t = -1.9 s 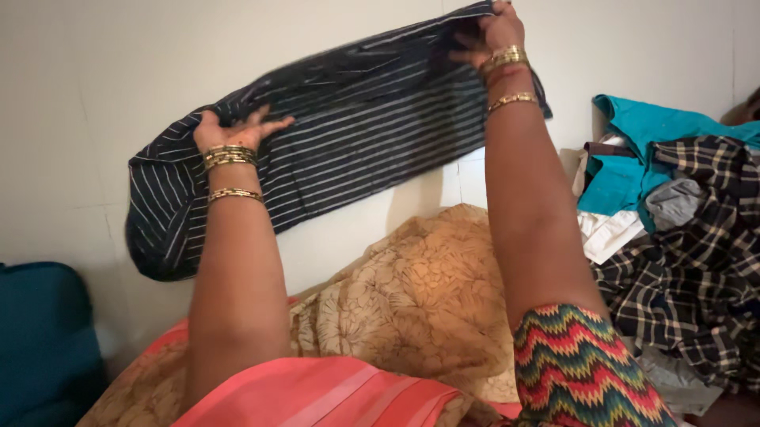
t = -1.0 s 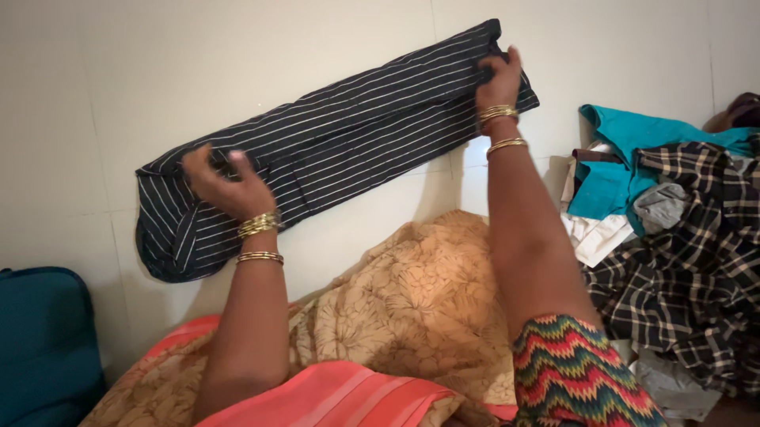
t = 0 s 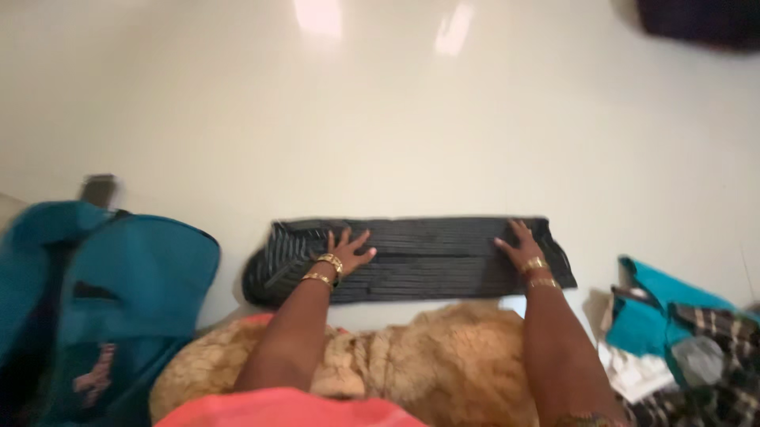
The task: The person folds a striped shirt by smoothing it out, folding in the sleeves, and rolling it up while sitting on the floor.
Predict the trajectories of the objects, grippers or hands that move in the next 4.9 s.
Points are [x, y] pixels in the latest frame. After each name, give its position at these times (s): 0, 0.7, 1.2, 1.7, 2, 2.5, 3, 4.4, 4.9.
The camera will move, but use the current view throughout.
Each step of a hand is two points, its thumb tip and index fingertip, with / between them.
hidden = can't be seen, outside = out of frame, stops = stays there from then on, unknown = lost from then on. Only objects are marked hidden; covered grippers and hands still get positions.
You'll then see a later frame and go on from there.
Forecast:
black shirt with white stripes: [410, 260] [400, 234] [369, 261] [358, 244] [359, 244] [403, 213] [403, 231] [401, 217] [401, 216]
left hand: [376, 263]/[366, 233] [204, 197]/[204, 193] [253, 204]/[254, 202] [264, 196]/[267, 194] [263, 197]/[266, 196] [245, 202]/[249, 203] [293, 211]/[293, 210] [342, 266]/[338, 251] [347, 268]/[348, 259]
right hand: [495, 239]/[517, 216] [539, 207]/[554, 211] [415, 199]/[422, 174] [321, 312]/[324, 253] [350, 271]/[347, 249] [456, 180]/[450, 171] [402, 275]/[406, 254] [454, 178]/[452, 171] [446, 173]/[438, 159]

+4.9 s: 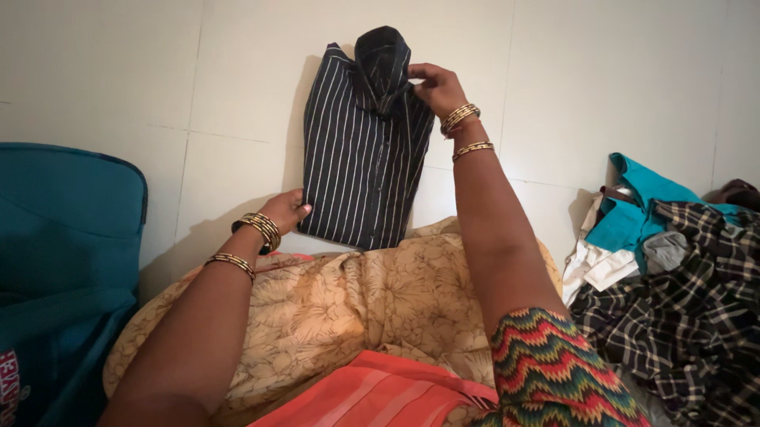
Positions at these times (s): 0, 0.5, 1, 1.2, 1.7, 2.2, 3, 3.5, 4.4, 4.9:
black shirt with white stripes: [366, 142] [366, 153] [372, 151] [373, 151] [365, 159] [363, 160] [355, 152] [351, 157] [333, 139] [338, 133]
left hand: [310, 206]/[311, 195] [313, 209]/[309, 204] [311, 209]/[300, 206] [314, 215]/[301, 206] [314, 219]/[304, 205] [309, 218]/[299, 213] [308, 189]/[287, 186] [317, 97]/[295, 95] [269, 52]/[271, 61] [380, 207]/[374, 159]
right hand: [415, 86]/[405, 69] [412, 101]/[402, 83] [447, 102]/[445, 93] [449, 97]/[447, 87] [358, 77]/[333, 68] [343, 79]/[341, 79] [367, 134]/[361, 129] [402, 121]/[401, 108] [398, 76]/[400, 70] [397, 93]/[412, 88]

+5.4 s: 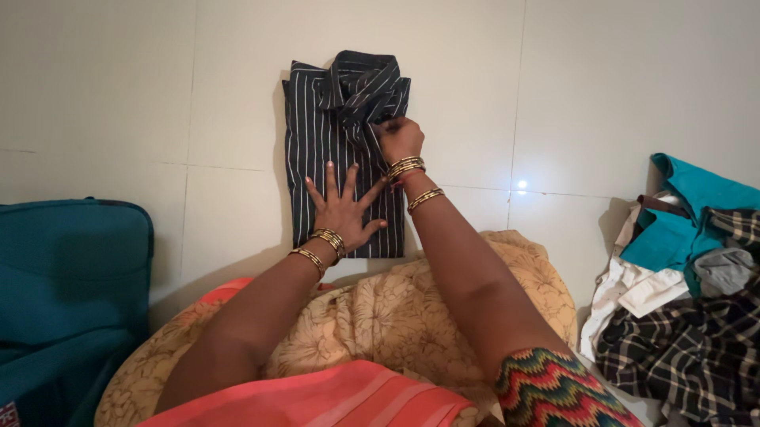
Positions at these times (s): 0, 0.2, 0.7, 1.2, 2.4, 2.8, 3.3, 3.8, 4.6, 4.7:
black shirt with white stripes: [347, 154] [345, 155] [348, 153] [344, 145] [334, 161] [335, 170] [336, 180] [338, 172] [346, 176] [343, 177]
left hand: [388, 222]/[381, 179] [385, 225]/[381, 184] [310, 164]/[283, 159] [354, 225]/[339, 193] [293, 211]/[276, 217] [295, 212]/[290, 222] [297, 217]/[291, 223] [296, 212]/[294, 222] [299, 218]/[288, 220] [291, 220]/[282, 222]
right hand: [376, 127]/[386, 129] [395, 124]/[390, 120] [400, 125]/[393, 118] [397, 114]/[404, 110] [386, 183]/[390, 174] [386, 213]/[391, 211] [385, 231]/[385, 216] [395, 204]/[384, 208] [383, 214]/[374, 211] [387, 214]/[381, 213]

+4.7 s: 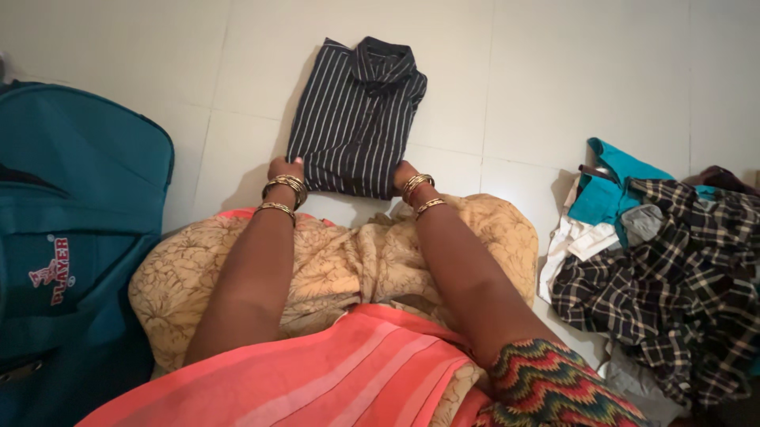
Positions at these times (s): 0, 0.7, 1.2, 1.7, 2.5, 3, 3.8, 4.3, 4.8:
black shirt with white stripes: [356, 120] [365, 116] [368, 108] [364, 101] [364, 101] [364, 101] [364, 101] [364, 101] [341, 104]
left hand: [301, 160]/[289, 164] [320, 152]/[301, 138] [397, 208]/[396, 169] [400, 209]/[399, 170] [391, 214]/[401, 172] [399, 216]/[406, 173] [398, 215]/[407, 170] [347, 119]/[333, 111] [333, 160]/[302, 153]
right hand: [390, 168]/[383, 168] [408, 166]/[402, 169] [400, 119]/[416, 104] [378, 99]/[406, 84] [337, 131]/[339, 96] [362, 71]/[375, 40] [355, 73]/[367, 41] [430, 136]/[436, 138] [388, 168]/[396, 181]

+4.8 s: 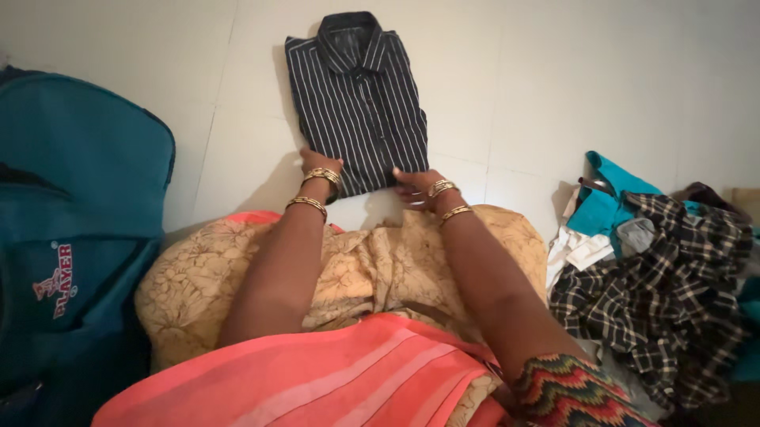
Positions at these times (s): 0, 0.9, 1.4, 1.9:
black shirt with white stripes: [359, 107] [406, 192] [374, 146] outside
left hand: [341, 161]/[308, 152] [288, 147]/[331, 133] [250, 138]/[245, 112] outside
right hand: [397, 172]/[405, 185] [504, 172]/[500, 141] [491, 87]/[485, 54] outside

